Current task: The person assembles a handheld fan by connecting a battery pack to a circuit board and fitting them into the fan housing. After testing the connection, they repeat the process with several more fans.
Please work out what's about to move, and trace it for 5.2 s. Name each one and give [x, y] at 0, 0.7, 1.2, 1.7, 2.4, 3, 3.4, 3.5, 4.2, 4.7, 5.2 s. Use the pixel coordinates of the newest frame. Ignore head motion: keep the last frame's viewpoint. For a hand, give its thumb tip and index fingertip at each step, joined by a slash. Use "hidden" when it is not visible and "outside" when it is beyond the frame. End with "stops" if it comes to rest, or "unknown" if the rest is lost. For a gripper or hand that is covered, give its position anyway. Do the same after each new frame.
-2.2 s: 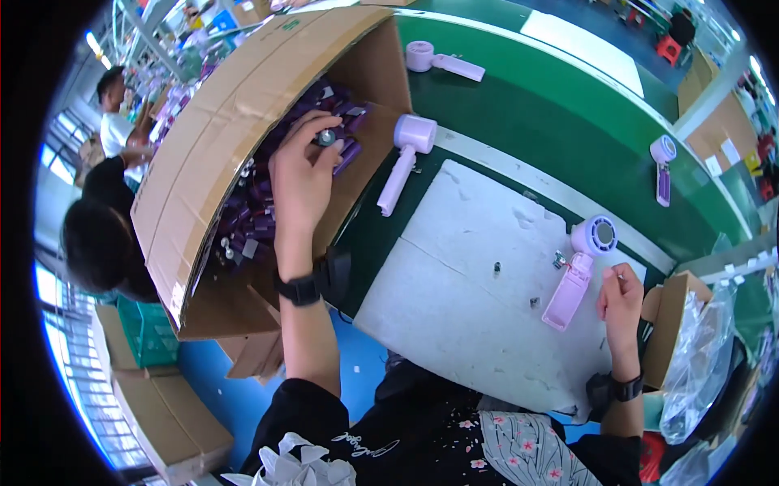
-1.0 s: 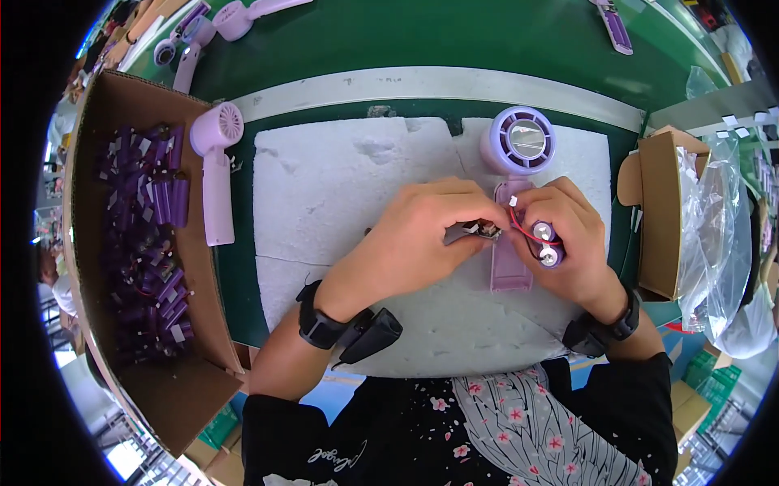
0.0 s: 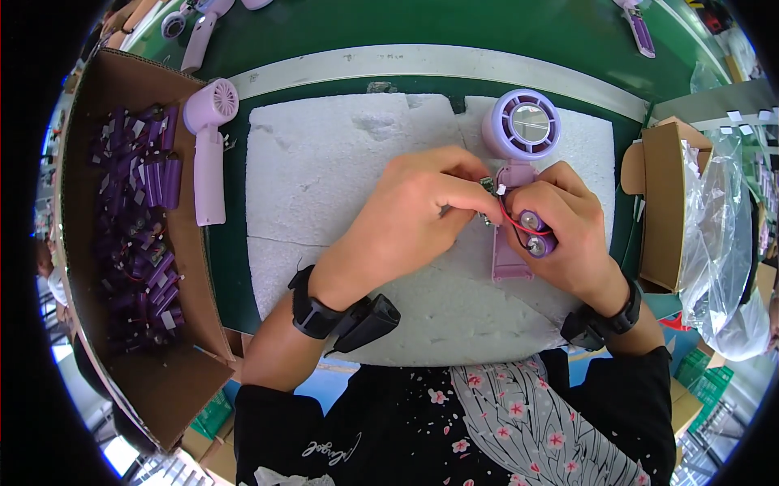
purple battery pack with wires: [536, 233] [568, 213] [551, 215] [564, 207] [559, 208] [544, 216] [543, 218] [542, 219] [545, 215] [544, 214] [559, 212]
small green circuit board: [488, 200] [488, 202] [475, 202] [478, 203] [493, 191] [498, 195] [503, 193] [505, 194] [520, 199] stops
left hand: [466, 212]/[489, 207] [483, 223]/[498, 198] [489, 217]/[490, 206] [510, 209]/[515, 204] [494, 217]/[502, 177] [481, 212]/[499, 174] [484, 207]/[509, 170] [484, 207]/[513, 172] [491, 209]/[510, 183] stops
right hand: [513, 222]/[516, 211] [526, 204]/[534, 184] [513, 215]/[515, 203] [520, 214]/[524, 196] [516, 211]/[514, 197] [507, 214]/[505, 201] [510, 209]/[508, 198] [512, 215]/[512, 200] [517, 212]/[521, 175] [515, 207]/[517, 170] [530, 204]/[535, 184]

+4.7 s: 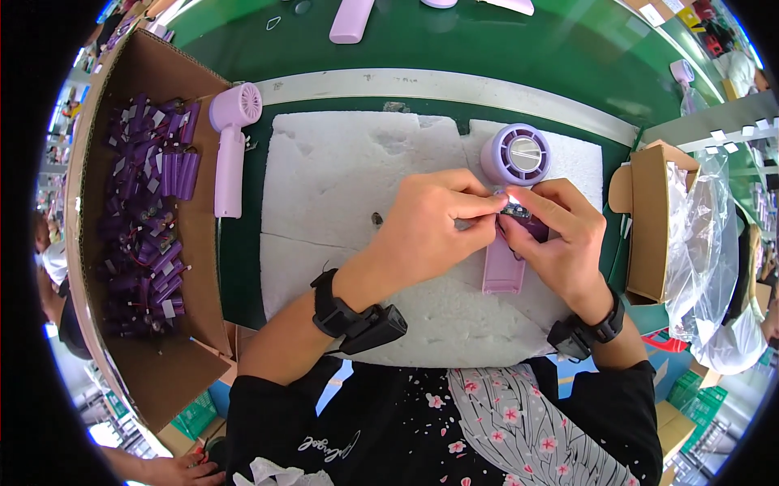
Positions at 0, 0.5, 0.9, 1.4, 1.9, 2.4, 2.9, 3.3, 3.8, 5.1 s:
lilac handheld fan with open handle: [510, 202] [509, 203] [510, 202] [509, 202] [508, 204] [508, 207] [488, 183] [489, 182] [491, 188] [501, 188]
purple battery pack with wires: [536, 228] [550, 227] [548, 236] [548, 237] [548, 238] [544, 233] [532, 220] [533, 222] [534, 224] [542, 223]
small green circuit board: [515, 208] [515, 209] [511, 218] [510, 218] [510, 215] [511, 223] [490, 193] [492, 193] [493, 194] [503, 194]
lilac handheld fan with open handle: [487, 2] [487, 2] [487, 2] [487, 2] [487, 2] [487, 2] [487, 2] [487, 2] [487, 2] [627, 64]
left hand: [485, 218]/[504, 199] [485, 219]/[506, 196] [485, 227]/[512, 199] [486, 224]/[511, 198] [491, 214]/[517, 199] [487, 217]/[523, 208] [473, 204]/[504, 186] [475, 206]/[505, 183] [480, 207]/[509, 186] [487, 203]/[514, 185]
right hand: [509, 222]/[512, 187] [523, 220]/[528, 201] [522, 230]/[527, 212] [526, 230]/[529, 211] [526, 226]/[529, 209] [520, 239]/[532, 224] [550, 233]/[557, 223] [554, 233]/[553, 222] [554, 236]/[555, 226] [620, 74]/[619, 52]

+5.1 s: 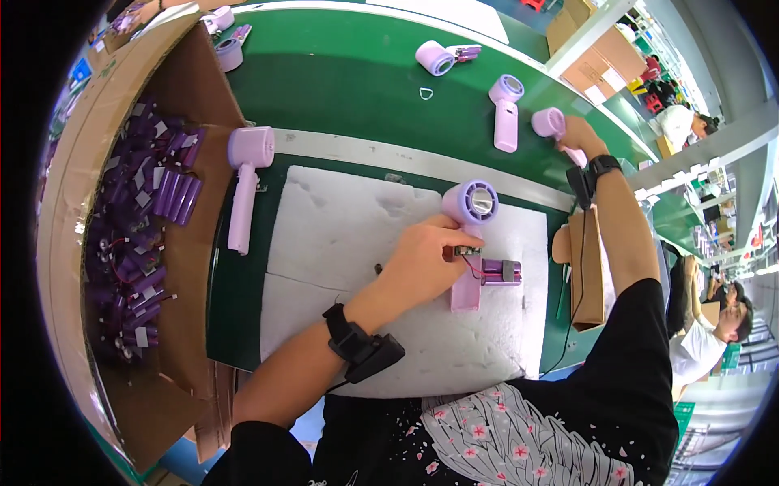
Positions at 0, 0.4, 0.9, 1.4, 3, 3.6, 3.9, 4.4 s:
lilac handheld fan with open handle: [469, 243] [466, 238] [458, 226] [454, 237] [457, 240] [457, 236] [459, 237] [464, 236]
purple battery pack with wires: [502, 272] [502, 272] [497, 271] [502, 284] [462, 287] stops
small green circuit board: [466, 250] [464, 246] [457, 237] stops
lilac handheld fan with open handle: [564, 136] [553, 219] [571, 232] stops
left hand: [453, 258]/[475, 242] [451, 254]/[474, 237] [444, 246]/[468, 227] [452, 253]/[465, 230] [451, 249]/[469, 230] [452, 248]/[468, 228] [458, 259]/[466, 232] [452, 274]/[466, 230]
right hand: [557, 145]/[557, 126] [548, 220]/[568, 225] [492, 285]/[483, 237] [516, 327]/[476, 245] [469, 316]/[467, 272] [466, 308]/[473, 271] [464, 305]/[482, 280] [460, 310]/[483, 281]

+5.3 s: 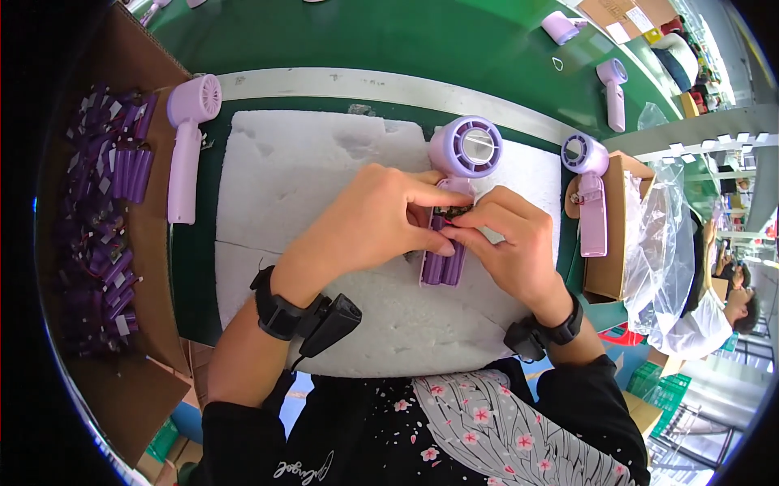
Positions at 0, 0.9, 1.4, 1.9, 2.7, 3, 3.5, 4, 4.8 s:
lilac handheld fan with open handle: [455, 197] [466, 197] [464, 199] [533, 36] stops
purple battery pack with wires: [444, 252] [455, 253] [450, 256] [533, 59] stops
lilac handheld fan with open handle: hidden hidden hidden hidden outside outside [459, 133] [464, 182] [471, 202]
purple battery pack with wires: hidden hidden hidden hidden hidden hidden hidden [158, 120] [525, 238]
small green circuit board: hidden hidden hidden hidden hidden hidden [427, 129] [433, 182] hidden
left hand: [441, 251]/[464, 197] [450, 251]/[472, 203] [450, 246]/[473, 208] [429, 167]/[433, 130] outside outside [459, 175]/[462, 151] [165, 109]/[162, 100] [492, 241]/[492, 205]
right hand: [457, 231]/[458, 218] [473, 240]/[468, 224] [462, 291]/[460, 234] [495, 167]/[506, 130] [452, 190]/[453, 185] [449, 185]/[449, 182] [495, 160]/[497, 136] [503, 155]/[509, 128] [477, 231]/[502, 201]

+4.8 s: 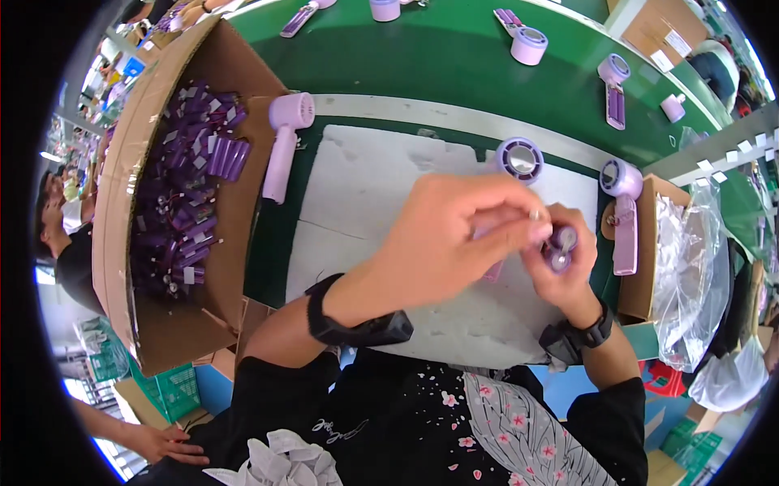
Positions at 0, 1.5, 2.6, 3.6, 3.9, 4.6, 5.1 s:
purple battery pack with wires: [559, 248] [551, 241] [543, 243] [542, 236] [544, 235] stops
small green circuit board: hidden [482, 229] [493, 215] [522, 219] stops
left hand: [521, 235]/[523, 205] [468, 239]/[485, 235] [487, 233]/[493, 205] [490, 222]/[504, 206] [491, 223]/[505, 208] [493, 226]/[509, 206] [496, 231]/[513, 206]
right hand: [518, 239]/[540, 213] [517, 233]/[525, 222] [507, 233]/[514, 225] [514, 231]/[525, 202] [514, 231]/[523, 198] [514, 227]/[524, 201] [523, 226]/[534, 216]

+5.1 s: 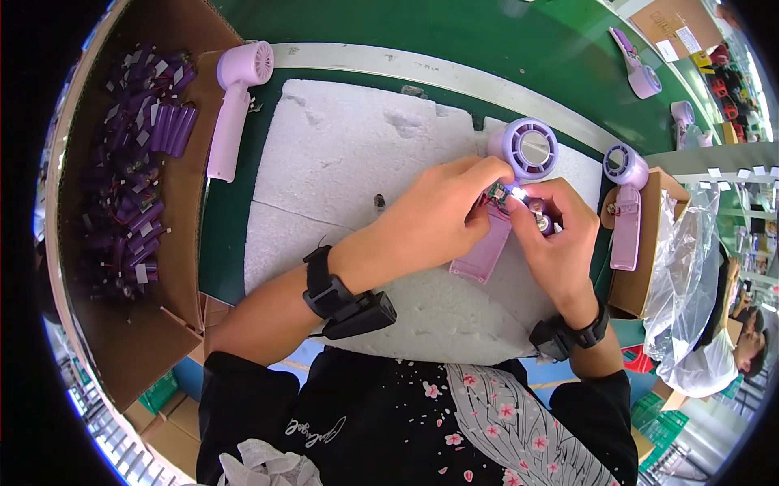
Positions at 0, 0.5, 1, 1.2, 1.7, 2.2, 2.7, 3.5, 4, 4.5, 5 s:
lilac handheld fan with open handle: [504, 194] [501, 194] [500, 194] [501, 194] [501, 196] [500, 198] [483, 171] [483, 171] [486, 178] [500, 179] [490, 172]
purple battery pack with wires: [542, 216] [540, 223] [541, 221] [543, 222] [544, 222] [546, 231] [521, 206] [523, 205] [545, 205] stops
small green circuit board: [505, 194] [501, 201] [505, 199] [504, 198] [506, 193] [501, 205] [480, 178] [482, 179] [491, 182] [504, 193] [499, 183]
lilac handheld fan with open handle: hidden hidden hidden [562, 12] [562, 12] [562, 12] [562, 12] [562, 12] [562, 12] [633, 56] [577, 87]
left hand: [481, 210]/[504, 183] [483, 217]/[506, 184] [483, 215]/[503, 184] [484, 215]/[503, 184] [487, 209]/[510, 182] [485, 204]/[515, 196] [462, 193]/[491, 171] [466, 190]/[494, 171] [477, 196]/[506, 174] [486, 192]/[515, 182] [483, 191]/[513, 177]
right hand: [513, 206]/[526, 195] [510, 211]/[517, 196] [512, 209]/[521, 192] [513, 208]/[522, 191] [513, 205]/[524, 194] [518, 240]/[518, 205] [542, 217]/[544, 204] [540, 225]/[543, 217] [612, 187]/[617, 181] [623, 68]/[640, 47] [614, 145]/[597, 97]

